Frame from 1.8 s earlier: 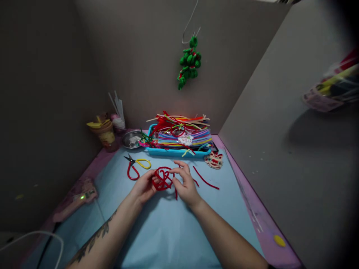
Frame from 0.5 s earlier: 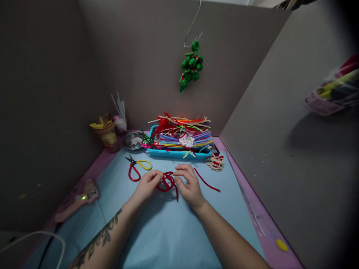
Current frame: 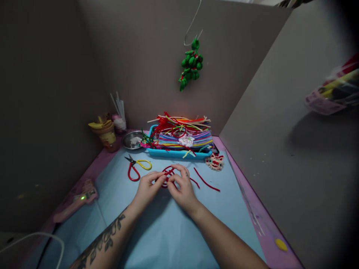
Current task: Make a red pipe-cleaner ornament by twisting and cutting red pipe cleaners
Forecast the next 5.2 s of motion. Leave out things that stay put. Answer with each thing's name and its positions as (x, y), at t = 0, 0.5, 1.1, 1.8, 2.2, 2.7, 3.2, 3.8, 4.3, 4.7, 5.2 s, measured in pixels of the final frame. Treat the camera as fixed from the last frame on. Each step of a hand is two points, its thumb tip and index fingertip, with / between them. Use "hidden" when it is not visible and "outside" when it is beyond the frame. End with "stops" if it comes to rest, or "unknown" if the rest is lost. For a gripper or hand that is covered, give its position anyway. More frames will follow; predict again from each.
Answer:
red pipe-cleaner wheel ornament: (168, 177) (168, 180) (167, 189) (168, 189) (167, 190) (166, 177) (168, 192) (168, 197) (167, 198) (168, 187) (168, 190)
left hand: (167, 178)/(168, 178) (167, 178)/(166, 181) (169, 183)/(167, 187) (169, 182)/(167, 185) (169, 182)/(167, 185) (167, 184)/(168, 187) (168, 185)/(165, 188) (169, 187)/(168, 191) (171, 184)/(169, 188) (168, 186)/(167, 189) (167, 183)/(165, 186)
right hand: (171, 182)/(169, 185) (171, 182)/(169, 184) (171, 182)/(163, 177) (172, 181)/(164, 178) (170, 181)/(165, 178) (173, 181)/(169, 184) (174, 183)/(168, 181) (172, 186)/(166, 184) (173, 185)/(169, 185) (171, 180)/(171, 186) (171, 182)/(167, 181)

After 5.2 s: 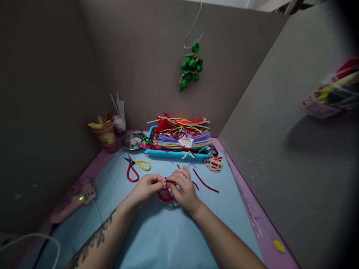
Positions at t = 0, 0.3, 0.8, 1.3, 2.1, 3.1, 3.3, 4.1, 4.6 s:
red pipe-cleaner wheel ornament: (167, 191) (168, 193) (168, 196) (168, 191) (167, 194) (166, 195) (168, 181) stops
left hand: (166, 184)/(164, 187) (168, 186)/(166, 188) (169, 188)/(167, 191) (169, 183)/(166, 187) (168, 181)/(165, 186) (169, 181)/(166, 187) (162, 174)/(161, 178) (164, 174)/(162, 178) (165, 174)/(165, 181)
right hand: (171, 183)/(166, 182) (173, 183)/(166, 184) (170, 182)/(169, 186) (172, 182)/(168, 184) (170, 180)/(169, 184) (171, 180)/(169, 184) (177, 171)/(174, 163) (168, 182)/(168, 182) (170, 180)/(170, 185)

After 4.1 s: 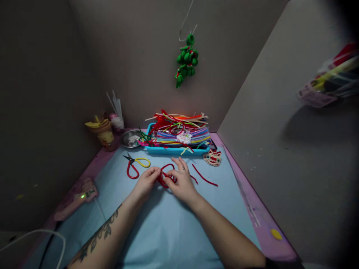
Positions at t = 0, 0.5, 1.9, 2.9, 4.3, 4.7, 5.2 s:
red pipe-cleaner wheel ornament: (167, 176) (165, 177) (162, 183) (162, 181) (164, 177) (163, 182) (164, 190)
left hand: (162, 170)/(160, 175) (163, 170)/(163, 177) (159, 173)/(154, 176) (158, 171)/(154, 173) (164, 175)/(163, 175) (164, 176)/(163, 179) (164, 181)/(162, 184)
right hand: (166, 178)/(166, 178) (169, 175)/(169, 180) (170, 176)/(166, 177) (170, 173)/(172, 171) (166, 177)/(163, 177) (167, 177)/(162, 176) (166, 181)/(160, 180)

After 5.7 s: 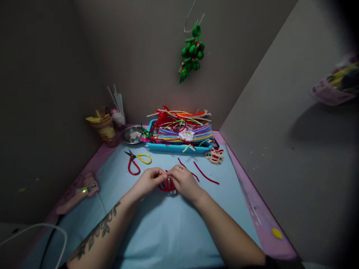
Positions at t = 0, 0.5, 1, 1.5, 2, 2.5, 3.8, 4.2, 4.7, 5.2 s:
red pipe-cleaner wheel ornament: (168, 184) (167, 178) (168, 188) (168, 181) (169, 184) (166, 176) (168, 189) stops

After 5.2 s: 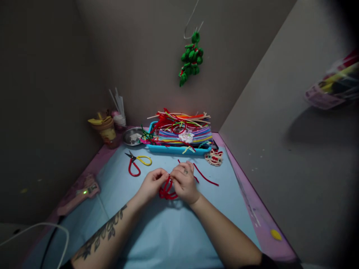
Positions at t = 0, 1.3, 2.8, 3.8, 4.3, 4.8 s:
red pipe-cleaner wheel ornament: (168, 188) (166, 173) (168, 175) (164, 168) stops
left hand: (170, 174)/(166, 180) (165, 168)/(164, 172) (167, 172)/(167, 176) (156, 161)/(153, 167) (156, 162)/(156, 165) (158, 162)/(158, 168)
right hand: (173, 177)/(169, 180) (167, 175)/(166, 178) (169, 175)/(166, 177) (172, 169)/(170, 171) (175, 165)/(172, 167) (175, 167)/(173, 169)

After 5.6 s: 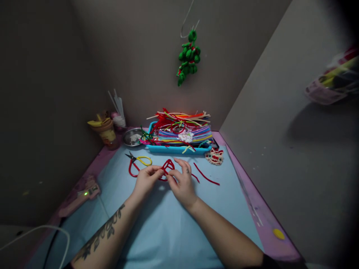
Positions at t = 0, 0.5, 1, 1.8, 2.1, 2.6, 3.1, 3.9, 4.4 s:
red pipe-cleaner wheel ornament: (167, 170) (168, 168) (166, 180) (166, 183) (167, 184) (167, 186) (145, 155) (148, 161) (147, 161)
left hand: (164, 171)/(163, 169) (165, 172)/(165, 174) (167, 175)/(165, 181) (167, 176)/(163, 183) (168, 176)/(163, 183) (169, 178)/(166, 184) (144, 159)/(144, 161) (144, 158)/(145, 161) (143, 159)/(142, 163)
right hand: (170, 175)/(167, 176) (169, 175)/(166, 176) (171, 175)/(164, 175) (170, 176)/(165, 176) (170, 176)/(165, 177) (169, 174)/(168, 178) (174, 174)/(164, 170) (149, 222)/(141, 228) (163, 167)/(162, 162)

